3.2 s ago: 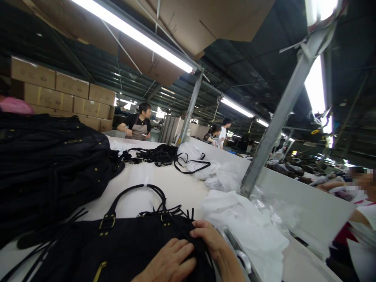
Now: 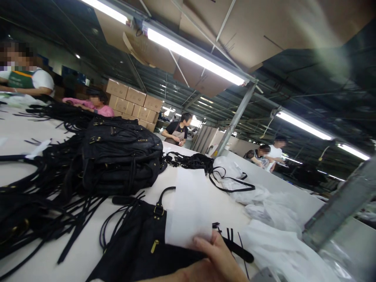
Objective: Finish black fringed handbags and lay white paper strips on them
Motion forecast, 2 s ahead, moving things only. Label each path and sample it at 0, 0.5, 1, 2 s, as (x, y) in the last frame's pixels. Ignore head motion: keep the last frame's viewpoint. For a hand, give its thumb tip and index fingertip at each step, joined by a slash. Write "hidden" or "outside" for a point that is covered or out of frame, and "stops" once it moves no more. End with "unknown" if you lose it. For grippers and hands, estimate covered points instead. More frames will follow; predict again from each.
black fringed handbag: (156, 247) (156, 247) outside outside
white paper strip: (191, 210) outside outside outside
right hand: (195, 238)/(191, 230) outside outside unknown

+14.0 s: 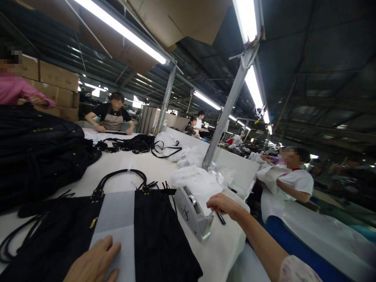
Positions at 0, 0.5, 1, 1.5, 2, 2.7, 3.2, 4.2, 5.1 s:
piece of clear tape: hidden (210, 234) (128, 228) (127, 228) (132, 221) stops
right hand: (206, 207)/(210, 211) (204, 235)/(209, 241) (124, 226)/(126, 228) (125, 224)/(126, 228) (127, 221)/(132, 211) (160, 199)/(160, 201) (202, 204)/(206, 213) (227, 211)/(225, 212) (217, 217)/(214, 225)

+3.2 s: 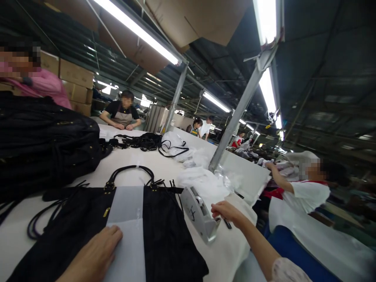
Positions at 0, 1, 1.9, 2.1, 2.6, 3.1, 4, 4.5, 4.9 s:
piece of clear tape: hidden hidden (218, 222) (218, 222) (212, 241) (106, 225) (109, 228) (111, 227) (111, 230)
right hand: (208, 205)/(212, 214) (235, 214)/(232, 215) (223, 219)/(220, 227) (221, 218)/(221, 228) (213, 237)/(218, 244) (110, 230)/(107, 224) (107, 227)/(109, 225) (113, 219)/(115, 213) (113, 216)/(115, 214)

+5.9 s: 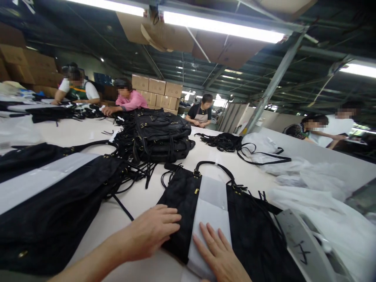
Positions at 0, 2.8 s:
black fringed handbag: (214, 223) (215, 209)
white paper strip: (211, 221) (214, 208)
left hand: (170, 236)/(183, 233) (169, 190)/(166, 193)

